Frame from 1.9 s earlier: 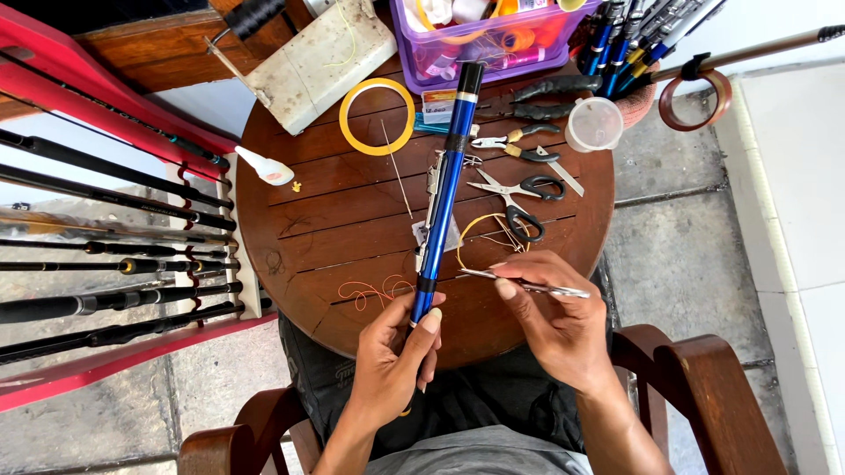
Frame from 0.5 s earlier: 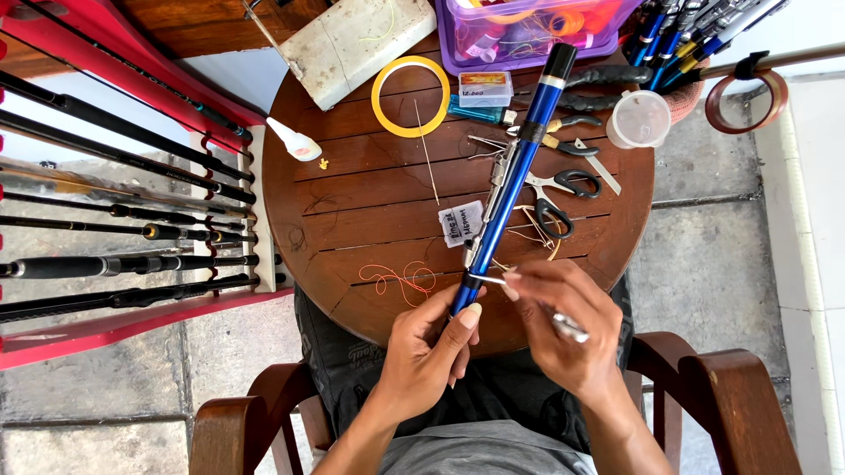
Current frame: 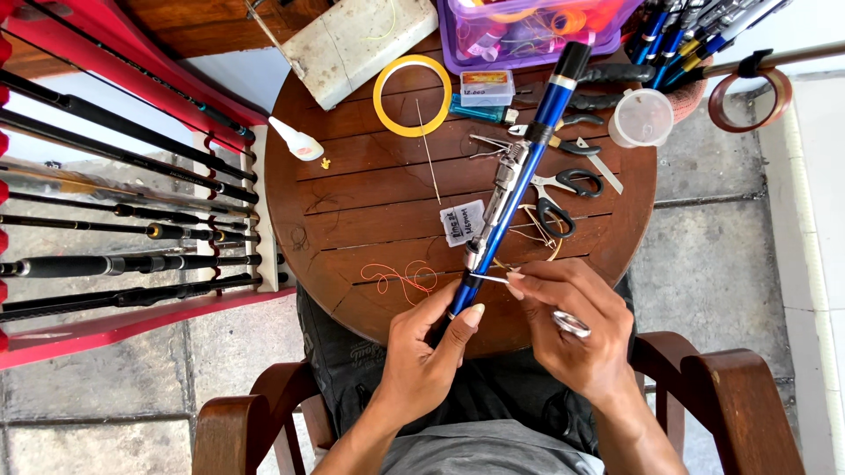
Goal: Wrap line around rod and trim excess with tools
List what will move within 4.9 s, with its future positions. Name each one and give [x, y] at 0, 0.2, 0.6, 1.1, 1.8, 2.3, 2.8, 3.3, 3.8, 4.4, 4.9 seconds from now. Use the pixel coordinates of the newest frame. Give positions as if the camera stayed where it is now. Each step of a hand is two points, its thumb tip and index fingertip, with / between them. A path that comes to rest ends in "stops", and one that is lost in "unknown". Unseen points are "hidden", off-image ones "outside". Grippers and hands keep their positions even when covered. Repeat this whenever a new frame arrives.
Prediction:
blue telescopic fishing rod: [510, 205] [510, 204] [517, 207] [506, 208] [499, 201] [485, 190] [497, 198] [503, 194] [520, 205] [520, 203] [515, 191]
small silver scissors: [531, 301] [529, 305] [528, 300] [518, 292] [503, 290] [507, 289] [504, 306] [492, 293] [532, 312] [523, 321] [510, 298]
left hand: [475, 312]/[485, 283] [478, 309]/[481, 278] [475, 310]/[476, 277] [473, 306]/[463, 268] [461, 296]/[443, 267] [451, 307]/[460, 278] [462, 324]/[460, 285] [461, 305]/[442, 273] [458, 331]/[469, 297] [465, 325]/[458, 284] [460, 304]/[449, 273]
right hand: [518, 282]/[513, 284] [531, 286]/[510, 284] [509, 281]/[512, 279] [502, 272]/[504, 278] [494, 273]/[489, 278] [484, 271]/[489, 269] [480, 283]/[483, 283] [487, 278]/[476, 272] [497, 293]/[507, 289] [504, 286]/[505, 296] [499, 273]/[494, 280]

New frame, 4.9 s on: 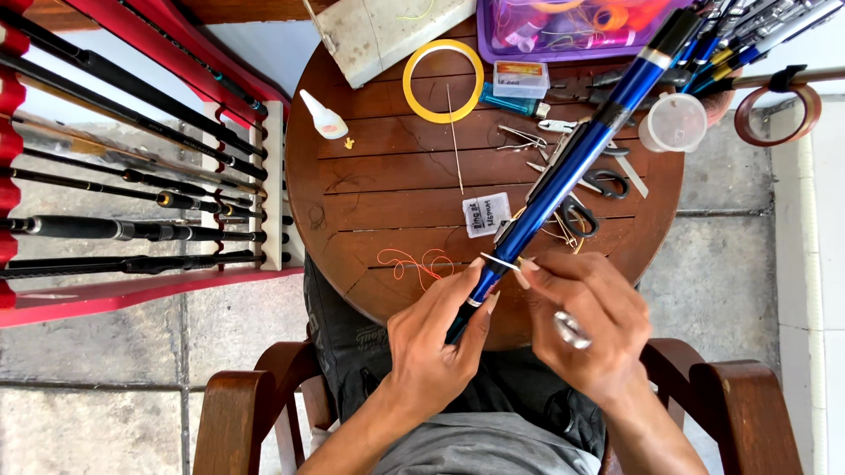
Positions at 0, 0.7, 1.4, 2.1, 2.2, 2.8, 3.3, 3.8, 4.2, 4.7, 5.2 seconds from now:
blue telescopic fishing rod: [554, 189] [558, 196] [555, 203] [553, 207] [536, 207] stops
small silver scissors: [541, 296] [612, 273] [584, 254] [590, 257] [600, 259] [554, 319] [526, 313] [618, 324] [607, 326] stops
left hand: [488, 299]/[479, 266] [498, 321]/[492, 276] [491, 284]/[514, 302] [494, 295]/[510, 322] [484, 291]/[501, 325] [487, 304]/[517, 297] [489, 304]/[475, 251] [477, 291]/[512, 293] [481, 296]/[518, 302] [480, 296]/[519, 297] [473, 292]/[514, 297]
right hand: [531, 270]/[527, 276] [555, 261]/[559, 221] [529, 244]/[525, 232] [539, 240]/[524, 231] [555, 272]/[559, 214] [513, 289]/[531, 291] [518, 294]/[512, 286] [567, 299]/[585, 294] [555, 302]/[571, 295] stops

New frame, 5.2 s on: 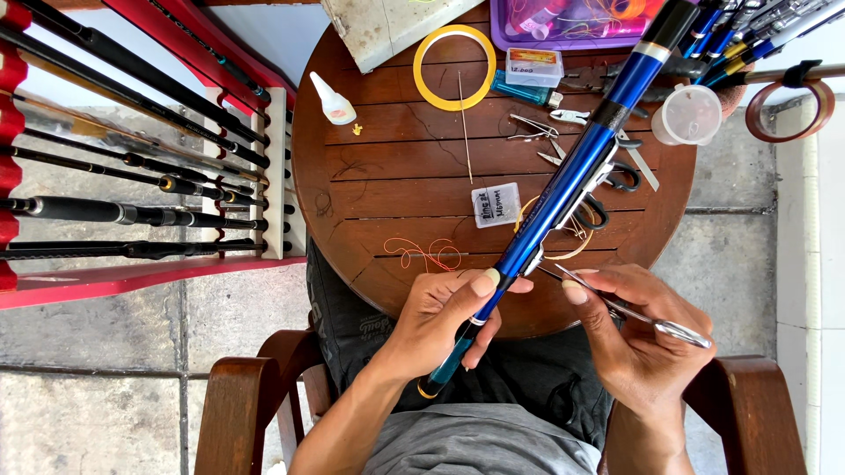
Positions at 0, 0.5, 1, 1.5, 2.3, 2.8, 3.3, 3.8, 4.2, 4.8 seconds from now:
blue telescopic fishing rod: [557, 195] [552, 195] [567, 191] [533, 186] [448, 182] [450, 183] [469, 183] [495, 187] [518, 203] [521, 185]
small silver scissors: [629, 310] [609, 314] [563, 321] [624, 275] [498, 263] stops
thin yellow tape roll: [554, 227] [554, 227] [554, 227] [554, 227] [595, 197] [597, 197] [649, 150] [614, 158] stops
metal nail clipper: [573, 224] [573, 224] [573, 224] [573, 224] [573, 224] [573, 224] [573, 224] [573, 224] [555, 219] [546, 276]
left hand: [489, 278]/[529, 286] [489, 278]/[528, 277] [506, 299]/[531, 277] [488, 293]/[465, 235] [432, 280]/[390, 236] [436, 285]/[421, 271] [435, 288]/[427, 265] [460, 289]/[433, 258] [439, 280]/[452, 275] [453, 288]/[469, 289]
right hand: [572, 286]/[589, 282] [557, 290]/[571, 284] [526, 289]/[538, 291] [590, 265]/[608, 270] [574, 216]/[580, 212] [608, 225]/[617, 201] [618, 186]/[623, 184] [553, 236]/[563, 228] [562, 231]/[565, 230] [551, 296]/[600, 248]

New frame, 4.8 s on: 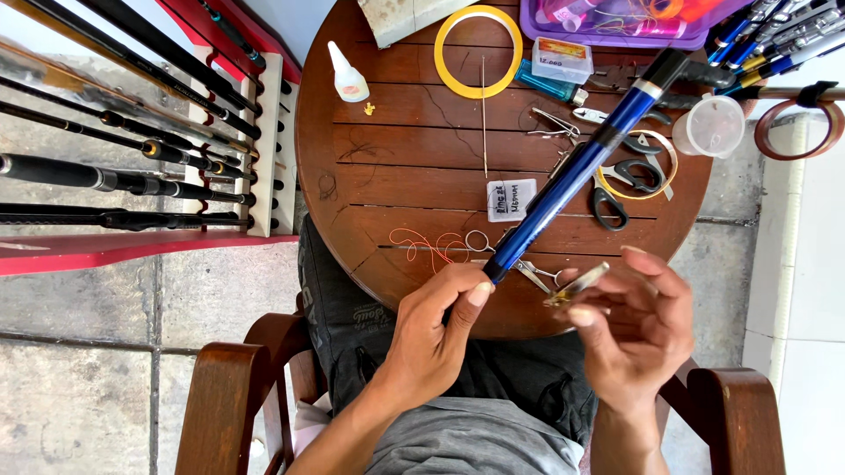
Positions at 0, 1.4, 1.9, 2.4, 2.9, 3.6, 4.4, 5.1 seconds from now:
blue telescopic fishing rod: [561, 187] [573, 186] [479, 132] [530, 175] [555, 213] [560, 221] [495, 183] [514, 250]
metal nail clipper: [577, 285] [536, 304] [587, 276] [581, 229] [568, 241] stops
left hand: [479, 291]/[492, 292] [495, 291]/[505, 291] [460, 240]/[481, 211] [479, 265]/[439, 186] [495, 301]/[483, 239] [510, 318]/[492, 251] [536, 298]/[517, 236] [336, 158]/[375, 151]
right hand: [576, 305]/[630, 259] [528, 324]/[574, 322] [568, 302]/[627, 293] [554, 228]/[592, 202] [547, 277]/[539, 249] [528, 303]/[532, 265] [510, 323]/[505, 302] [610, 316]/[601, 284]

